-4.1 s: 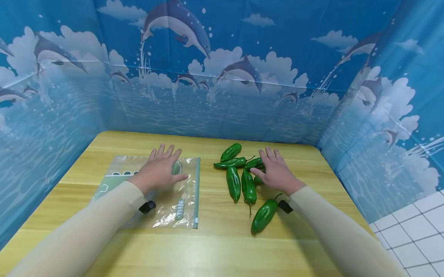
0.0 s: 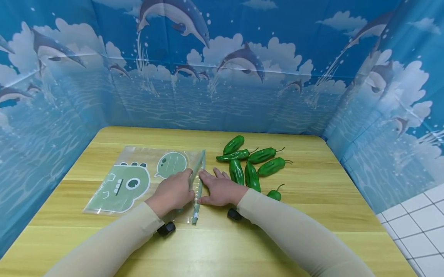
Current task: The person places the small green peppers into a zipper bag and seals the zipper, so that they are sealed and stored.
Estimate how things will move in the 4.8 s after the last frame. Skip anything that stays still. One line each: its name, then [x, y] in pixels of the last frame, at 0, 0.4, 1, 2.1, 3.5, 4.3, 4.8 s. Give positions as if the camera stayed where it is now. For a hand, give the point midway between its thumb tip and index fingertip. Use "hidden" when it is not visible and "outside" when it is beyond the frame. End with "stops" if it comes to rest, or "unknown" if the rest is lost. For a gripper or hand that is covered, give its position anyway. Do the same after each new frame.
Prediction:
left hand: [198, 182] [199, 186] [200, 182] [196, 186] [188, 179] stops

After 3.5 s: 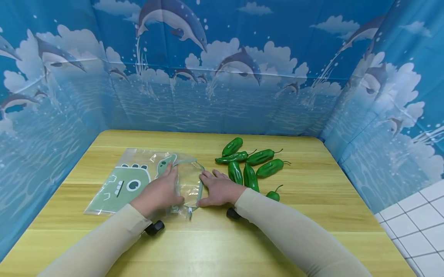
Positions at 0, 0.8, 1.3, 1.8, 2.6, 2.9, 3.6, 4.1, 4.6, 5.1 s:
clear zipper bag with green dinosaur print: [148, 182] [148, 182] [148, 182] [147, 182] [146, 180] [146, 179] [149, 177] [153, 171] stops
left hand: [187, 181] [185, 181] [185, 180] [184, 179] [185, 185] [186, 187] [187, 188] [188, 184] [190, 191] [192, 192]

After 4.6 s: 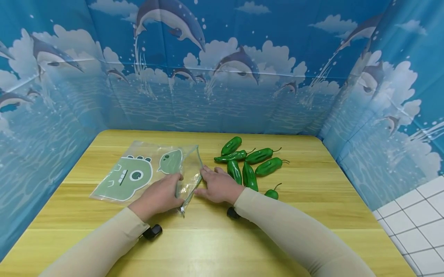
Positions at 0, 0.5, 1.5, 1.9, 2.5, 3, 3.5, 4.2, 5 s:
small green pepper: [271, 195] [271, 195] [271, 195] [271, 195] [271, 195] [264, 204] [246, 183] [201, 168] [197, 172]
left hand: [189, 191] [192, 191] [185, 180] [184, 180] [185, 180] [185, 180] [186, 181] stops
right hand: [204, 180] [204, 181] [205, 181] [204, 179] [256, 186] [270, 206] [254, 187] [209, 172] [207, 174]

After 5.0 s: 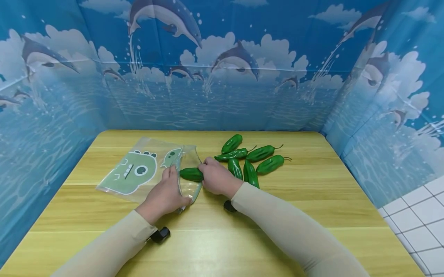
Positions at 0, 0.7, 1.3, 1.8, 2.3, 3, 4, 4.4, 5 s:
clear zipper bag with green dinosaur print: [152, 171] [147, 174] [145, 176] [143, 174] [146, 173] [149, 173] [146, 173] stops
small green pepper: [193, 175] [186, 177] [183, 177] [182, 175] [182, 175] [182, 174] [165, 168] stops
right hand: [207, 173] [198, 179] [199, 176] [198, 174] [197, 173] [198, 175] [201, 165] [226, 152] [267, 148]

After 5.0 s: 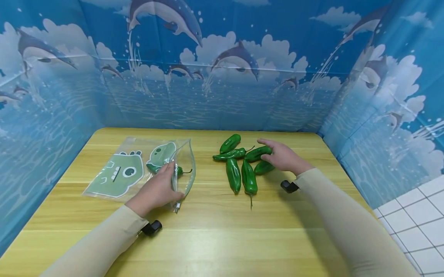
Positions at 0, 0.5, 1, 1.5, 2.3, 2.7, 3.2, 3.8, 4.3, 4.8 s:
small green pepper: [264, 166] [267, 166] [267, 165] [267, 166] [267, 165] [257, 158] [230, 163] [203, 174] [196, 178] [197, 178]
right hand: [266, 148] [276, 155] [278, 161] [280, 164] [280, 166] [269, 160] [243, 165] [216, 174] [209, 177] [210, 176]

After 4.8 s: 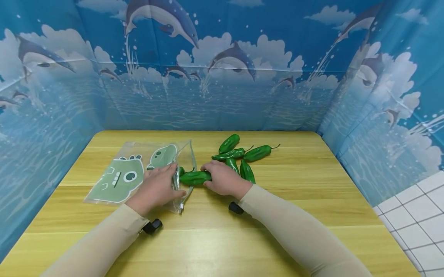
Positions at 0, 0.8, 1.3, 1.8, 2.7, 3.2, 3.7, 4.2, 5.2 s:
clear zipper bag with green dinosaur print: [144, 175] [146, 175] [146, 176] [146, 176] [143, 177] [142, 177] [142, 179] [143, 180] [143, 184]
small green pepper: [195, 178] [190, 181] [186, 182] [183, 182] [180, 182] [179, 183] stops
right hand: [209, 177] [202, 178] [198, 177] [196, 175] [195, 176] [191, 180] [192, 179] [193, 182] [201, 181]

